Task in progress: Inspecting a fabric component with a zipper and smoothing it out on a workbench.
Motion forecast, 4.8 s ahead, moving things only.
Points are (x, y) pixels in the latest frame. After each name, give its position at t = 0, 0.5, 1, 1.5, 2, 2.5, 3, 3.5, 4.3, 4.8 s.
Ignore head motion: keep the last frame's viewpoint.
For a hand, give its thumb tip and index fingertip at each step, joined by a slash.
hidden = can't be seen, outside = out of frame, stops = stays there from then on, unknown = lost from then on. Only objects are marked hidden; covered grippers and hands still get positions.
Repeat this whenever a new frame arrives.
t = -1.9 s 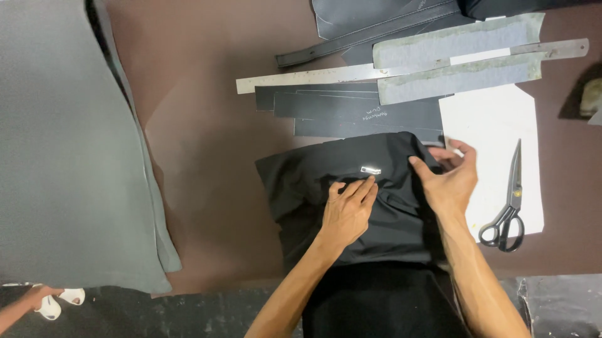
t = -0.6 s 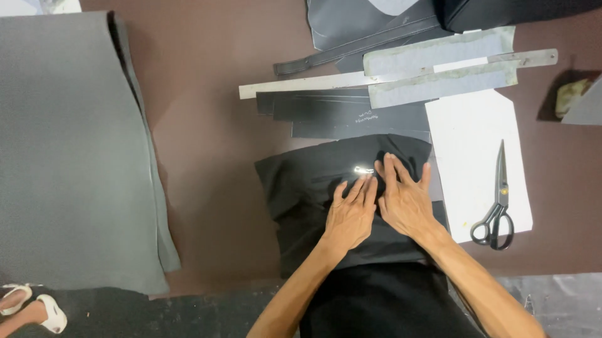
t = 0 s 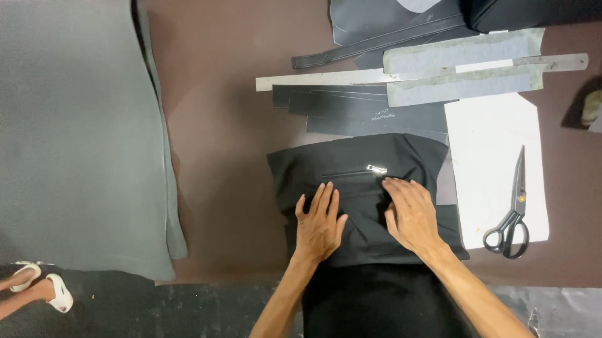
left hand: (347, 214)/(337, 192) (360, 214)/(350, 188) (357, 209)/(350, 183) (348, 210)/(333, 185) (329, 194)/(321, 165) (360, 196)/(344, 167) (378, 195)/(367, 164) (382, 198)/(368, 165) (385, 200)/(373, 165) (374, 199)/(357, 160)
right hand: (393, 203)/(384, 181) (368, 206)/(359, 187) (363, 205)/(356, 178) (362, 205)/(358, 175) (355, 200)/(349, 164) (378, 195)/(371, 155) (394, 188)/(394, 149) (398, 190)/(391, 154) (401, 188)/(396, 149) (403, 181)/(394, 145)

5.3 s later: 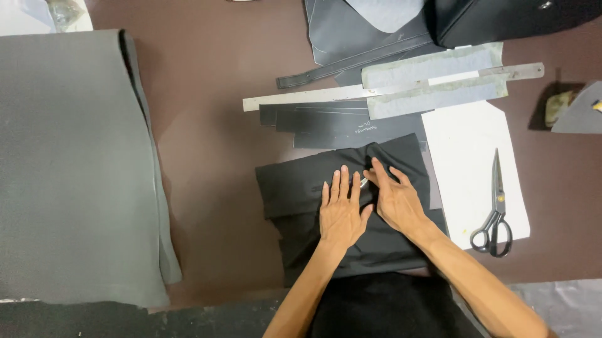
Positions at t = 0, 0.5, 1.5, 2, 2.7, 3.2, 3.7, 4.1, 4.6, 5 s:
left hand: (371, 207)/(358, 174) (335, 211)/(319, 182) (352, 225)/(335, 193) (354, 217)/(347, 186) (370, 217)/(357, 186) (372, 221)/(352, 189) (349, 223)/(316, 194) (339, 215)/(306, 187) (332, 205)/(304, 177) (330, 211)/(310, 183)
right hand: (386, 197)/(376, 160) (392, 193)/(377, 164) (367, 221)/(361, 189) (371, 214)/(363, 184) (385, 210)/(385, 176) (389, 211)/(390, 174) (394, 211)/(387, 178) (391, 206)/(389, 173) (386, 199)/(382, 166) (383, 204)/(386, 164)

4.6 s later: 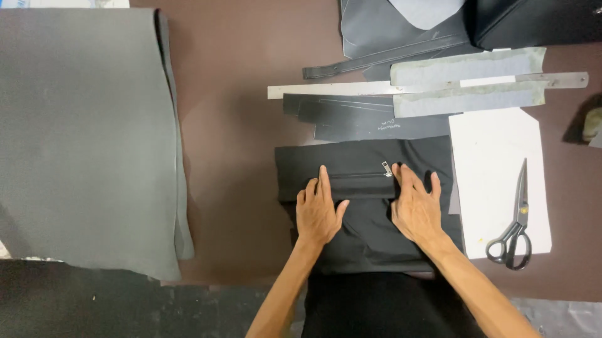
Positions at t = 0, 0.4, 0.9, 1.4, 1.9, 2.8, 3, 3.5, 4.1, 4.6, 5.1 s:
black fabric panel with zipper: (368, 206) (366, 210) (366, 214) (369, 219) (372, 226) (360, 275) (374, 293) (437, 309) (487, 294) (453, 265) (458, 266)
left hand: (346, 203)/(321, 173) (343, 210)/(326, 180) (297, 179)/(279, 173) (301, 179)/(297, 179) (331, 198)/(319, 183) (304, 266)/(294, 234) (316, 285)/(304, 248) (374, 295)/(356, 250) (418, 285)/(393, 242) (379, 233)/(342, 203) (383, 234)/(345, 211)
right hand: (401, 203)/(400, 169) (397, 208)/(404, 167) (436, 174)/(446, 167) (436, 182)/(441, 180) (418, 180)/(420, 175) (437, 237)/(427, 220) (471, 258)/(453, 227) (531, 296)/(546, 242) (582, 265)/outside (529, 248)/(564, 209) (543, 239)/(576, 217)

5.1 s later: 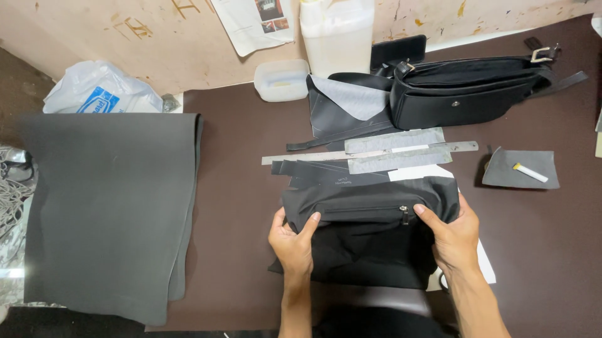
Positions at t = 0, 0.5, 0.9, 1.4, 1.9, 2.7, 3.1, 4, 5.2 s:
black fabric panel with zipper: (369, 233) (367, 237) (367, 238) (385, 248) (391, 238) (353, 232) (357, 238) (338, 218) (335, 236)
left hand: (318, 213)/(294, 199) (316, 218)/(302, 204) (314, 226)/(301, 209) (353, 238)/(343, 199) (319, 249)/(314, 235) (311, 229)/(285, 193) (289, 213)/(277, 185) (280, 271)/(268, 253) (272, 279)/(262, 272)
right hand: (413, 204)/(431, 191) (410, 213)/(427, 188) (409, 217)/(421, 196) (400, 235)/(406, 192) (443, 206)/(450, 183) (402, 244)/(405, 217) (417, 210)/(425, 175) (418, 249)/(416, 221) (418, 261)/(404, 232)

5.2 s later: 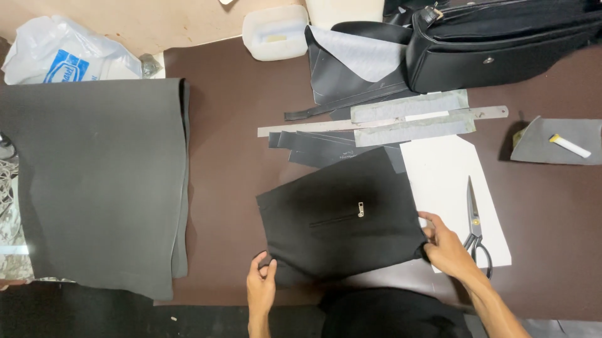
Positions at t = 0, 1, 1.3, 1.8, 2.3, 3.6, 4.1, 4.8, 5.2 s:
black fabric panel with zipper: (340, 218) (334, 226) (332, 225) (327, 223) (326, 232) (329, 233) (331, 231) (324, 226) (322, 223)
left hand: (274, 261)/(265, 252) (272, 274)/(263, 262) (266, 270)/(252, 261) (248, 247)/(237, 238) (264, 273)/(253, 265) (289, 230)/(288, 198) (279, 224)/(275, 218) (250, 214)/(241, 207) (246, 207)/(238, 204)
right hand: (431, 248)/(417, 215) (429, 260)/(414, 230) (415, 260)/(405, 230) (400, 251)/(392, 217) (415, 254)/(403, 224) (381, 209)/(383, 181) (385, 194)/(390, 166) (369, 172)/(383, 149) (364, 166)/(374, 143)

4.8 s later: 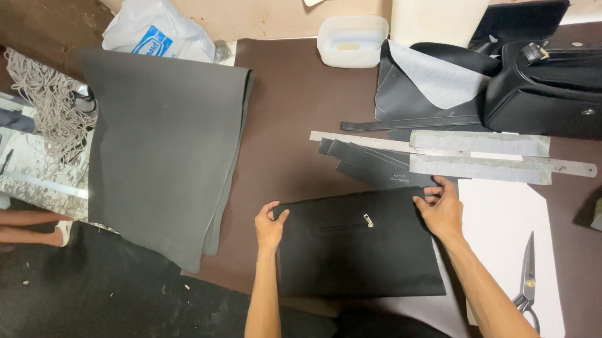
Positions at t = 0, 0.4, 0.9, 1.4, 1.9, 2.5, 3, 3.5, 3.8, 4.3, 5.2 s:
black fabric panel with zipper: (357, 244) (355, 239) (352, 242) (378, 219) (426, 216) (470, 213) (458, 219) (479, 218) (470, 233) (438, 270) (396, 236)
left hand: (286, 214)/(278, 205) (283, 206)/(276, 201) (284, 204)/(281, 202) (280, 202)/(278, 193) (307, 171)/(306, 170) (296, 177)/(295, 179) (306, 142)/(293, 137) (318, 149)/(308, 146) (316, 162)/(308, 159) (297, 215)/(291, 209) (350, 218)/(347, 202)
right hand: (417, 201)/(437, 180) (412, 193)/(428, 172) (409, 191)/(411, 165) (480, 215)/(497, 179) (600, 219)/outside outside outside outside outside outside (469, 249)/(483, 229)

